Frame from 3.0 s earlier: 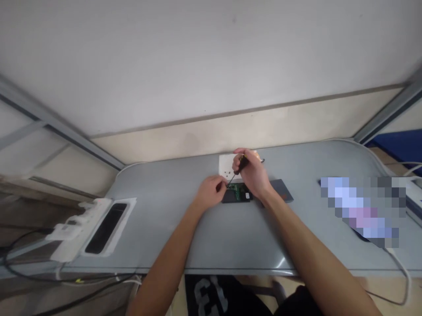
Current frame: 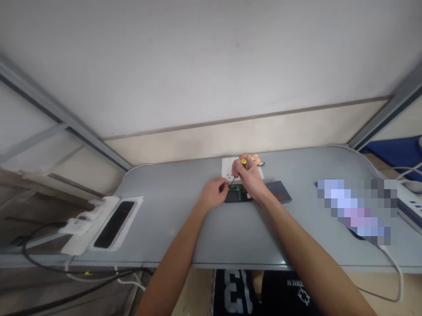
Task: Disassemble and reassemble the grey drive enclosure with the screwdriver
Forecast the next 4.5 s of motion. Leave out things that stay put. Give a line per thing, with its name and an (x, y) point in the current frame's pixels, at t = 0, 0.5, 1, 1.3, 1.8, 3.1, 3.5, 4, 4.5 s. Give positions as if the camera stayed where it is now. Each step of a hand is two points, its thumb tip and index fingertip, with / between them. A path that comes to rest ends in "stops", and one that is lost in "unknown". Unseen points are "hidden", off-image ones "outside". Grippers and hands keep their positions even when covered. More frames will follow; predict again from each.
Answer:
right hand: (238, 159)/(240, 162) (240, 159)/(242, 164) (241, 156)/(244, 164) (242, 156)/(242, 161) (240, 156)/(242, 162) (245, 153)/(248, 160) (241, 157)/(243, 162) stops

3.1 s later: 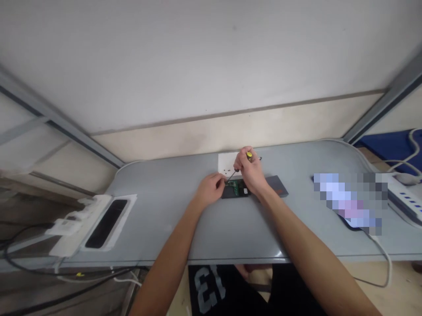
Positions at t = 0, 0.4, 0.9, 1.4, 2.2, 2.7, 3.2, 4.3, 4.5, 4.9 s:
black and yellow screwdriver: (239, 168) (236, 168) (234, 167) (233, 166) (238, 166) (236, 165) (236, 170) (239, 170) (242, 171) (279, 187)
grey enclosure cover: (274, 186) (274, 186) (274, 186) (274, 186) (274, 186) (274, 186) (274, 186) (274, 186) (274, 186) (265, 189)
left hand: (223, 181)/(227, 183) (222, 181)/(227, 182) (222, 180)/(227, 182) (223, 180)/(227, 182) (222, 180)/(227, 182) (222, 180)/(227, 182) (222, 180)/(227, 181) (222, 181)/(227, 182) (222, 181)/(227, 182) (228, 196)/(227, 175)
right hand: (242, 148)/(244, 155) (238, 153)/(240, 158) (237, 153)/(239, 158) (238, 154)/(235, 153) (241, 151)/(243, 155) (244, 149)/(234, 152) (246, 150)/(241, 160) (234, 155)/(240, 162) (237, 167)/(240, 167) (269, 195)/(261, 178)

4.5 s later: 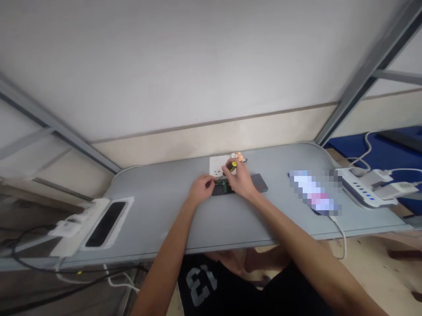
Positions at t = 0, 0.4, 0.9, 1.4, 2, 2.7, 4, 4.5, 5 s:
black and yellow screwdriver: (228, 170) (260, 183) (260, 187) (247, 186) (238, 188) (258, 166) (235, 165) stops
grey enclosure cover: (256, 183) (249, 186) (249, 185) (237, 186) (226, 185) (232, 186) (227, 182) stops
left hand: (213, 181)/(218, 182) (218, 194)/(217, 175) (217, 197)/(217, 177) (221, 197)/(219, 179) (222, 198)/(219, 175) (226, 200)/(223, 182) (218, 187)/(219, 182) stops
right hand: (223, 167)/(226, 167) (251, 190)/(245, 176) (257, 191)/(251, 182) (239, 193)/(238, 184) (232, 195)/(228, 185) (276, 149)/(264, 157) (245, 157)/(239, 163) stops

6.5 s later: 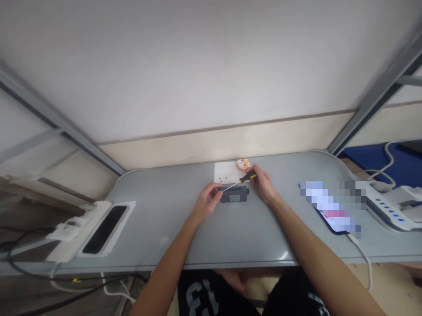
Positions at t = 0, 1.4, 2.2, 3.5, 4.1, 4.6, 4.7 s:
black and yellow screwdriver: (242, 180) (256, 174) (254, 178) stops
left hand: (222, 191)/(224, 189) (218, 189)/(220, 183) (232, 196)/(236, 193) stops
right hand: (254, 163)/(246, 172) (271, 158)/(261, 168) (267, 160)/(259, 170) stops

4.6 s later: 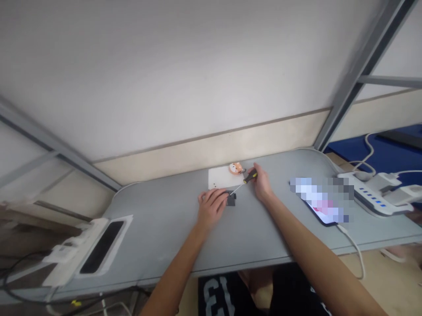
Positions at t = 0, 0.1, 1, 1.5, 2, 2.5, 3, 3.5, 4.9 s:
black and yellow screwdriver: (245, 181) (245, 180) (245, 180) (245, 180) (245, 180) (245, 180) (244, 181) (246, 181) (234, 178)
left hand: (225, 198)/(228, 196) (225, 198)/(228, 196) (225, 199)/(230, 195) (225, 200)/(229, 194) (226, 200)/(229, 194) (226, 200)/(229, 193) (226, 200)/(228, 194) (227, 201)/(232, 198) (211, 199)/(212, 191)
right hand: (254, 162)/(249, 172) (254, 162)/(249, 173) (254, 163)/(249, 172) (255, 163)/(249, 173) (255, 163)/(249, 172) (254, 163)/(248, 172) (253, 164)/(248, 173) (254, 164)/(249, 174) (243, 166)/(238, 174)

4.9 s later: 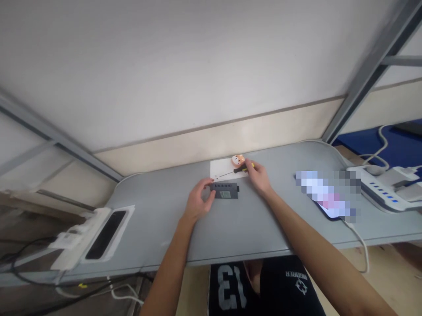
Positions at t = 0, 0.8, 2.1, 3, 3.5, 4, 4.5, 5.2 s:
black and yellow screwdriver: (237, 170) (235, 171) (243, 167) (240, 172) (238, 167) (234, 171) (250, 164) (261, 176)
grey enclosure base with green circuit board: (225, 191) (230, 201) (230, 188) (230, 187) (229, 186) (227, 188) (224, 185) (228, 186)
grey enclosure cover: (225, 187) (230, 199) (230, 186) (230, 185) (229, 184) (226, 187) (224, 185) (228, 185)
left hand: (213, 191)/(213, 184) (220, 189)/(224, 189) (215, 181)/(221, 192) (218, 189)/(217, 181) (218, 190)/(219, 184) (213, 189)/(215, 184) (214, 180)/(220, 174) (232, 184)/(234, 180)
right hand: (247, 159)/(241, 167) (245, 160)/(240, 168) (254, 156)/(250, 162) (251, 159)/(246, 166) (250, 158)/(244, 164) (243, 160)/(238, 167) (264, 152)/(260, 160) (265, 154)/(264, 165)

